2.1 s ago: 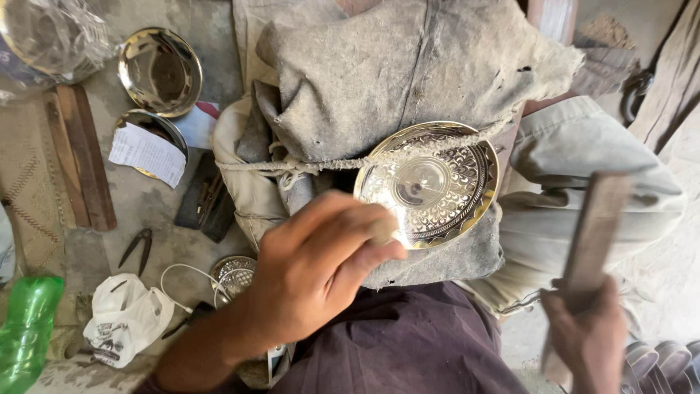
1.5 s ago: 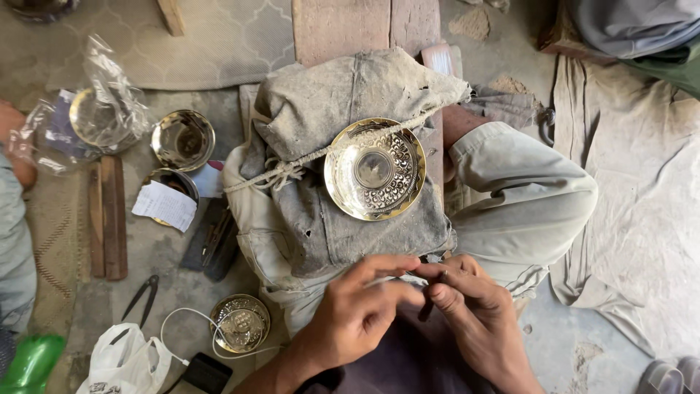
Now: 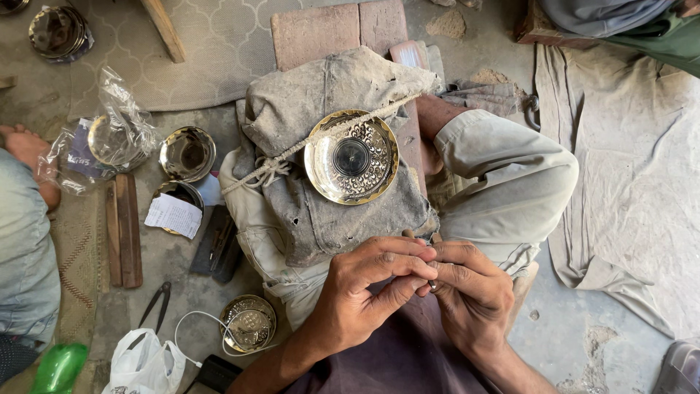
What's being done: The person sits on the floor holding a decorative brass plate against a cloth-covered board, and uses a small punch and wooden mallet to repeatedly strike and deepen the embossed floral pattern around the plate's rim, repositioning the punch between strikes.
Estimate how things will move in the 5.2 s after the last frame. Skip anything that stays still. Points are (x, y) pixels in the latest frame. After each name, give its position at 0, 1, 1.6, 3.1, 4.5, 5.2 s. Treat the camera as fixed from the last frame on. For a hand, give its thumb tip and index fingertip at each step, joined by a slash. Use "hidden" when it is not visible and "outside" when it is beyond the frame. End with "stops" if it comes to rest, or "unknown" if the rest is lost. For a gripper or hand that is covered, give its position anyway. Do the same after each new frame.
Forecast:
small metal punch: (432, 266) (447, 109) (433, 111) hidden hidden (455, 112)
left hand: (421, 280)/(430, 272) (394, 95)/(428, 62) (397, 76)/(423, 52) (419, 58)/(431, 57) (430, 60)/(445, 65) (420, 70)/(430, 71)
right hand: (422, 273)/(419, 262) (440, 113)/(441, 89) (439, 114)/(435, 102) (424, 72)/(424, 69) (433, 80)/(434, 78) (438, 97)/(438, 96)

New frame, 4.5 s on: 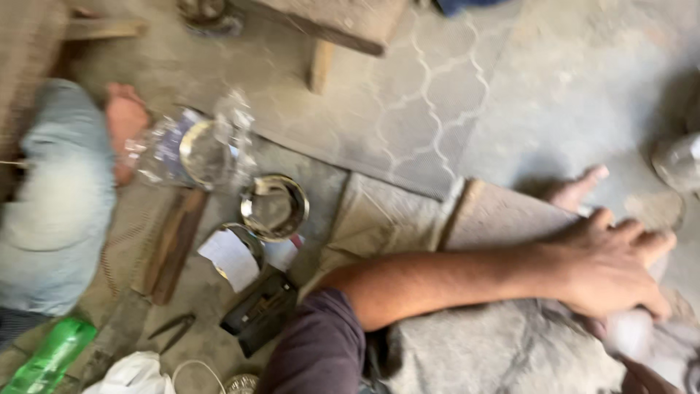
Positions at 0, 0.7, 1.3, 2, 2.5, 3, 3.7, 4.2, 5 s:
left hand: (639, 307)/(655, 322) (625, 328)/(636, 331) (624, 322)/(647, 328) (629, 322)/outside outside outside outside/(402, 382) outside outside
right hand: (626, 331)/(628, 327) (629, 378)/(628, 373) (635, 393)/(636, 384) outside outside outside outside outside outside

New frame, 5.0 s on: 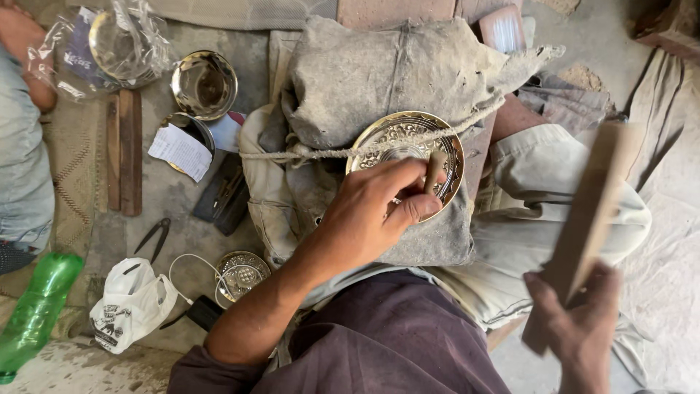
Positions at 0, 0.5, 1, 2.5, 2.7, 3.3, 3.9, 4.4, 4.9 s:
small metal punch: (433, 175) (442, 164) (441, 167) (443, 183) (442, 185) (442, 191) (442, 195) (332, 159) (329, 150)
wooden mallet stick: (580, 235) (600, 122) (597, 128) (594, 186) (593, 182) (582, 195) (518, 237) (492, 125) (504, 66)
left hand: (446, 203)/(445, 173) (451, 192)/(431, 173) (448, 195)/(434, 172) (441, 211)/(435, 182) (438, 212)/(432, 186) (433, 218)/(427, 194) (430, 219)/(422, 201) (337, 172)/(329, 152) (336, 166)/(326, 144)
right hand: (531, 273)/(579, 255) (560, 186)/(589, 162) (567, 200)/(580, 184) (564, 251)/(570, 219) (553, 252)/(558, 231) (535, 271)/(551, 250) (530, 290)/(538, 269) (461, 199)/(484, 170) (481, 136)/(522, 110)

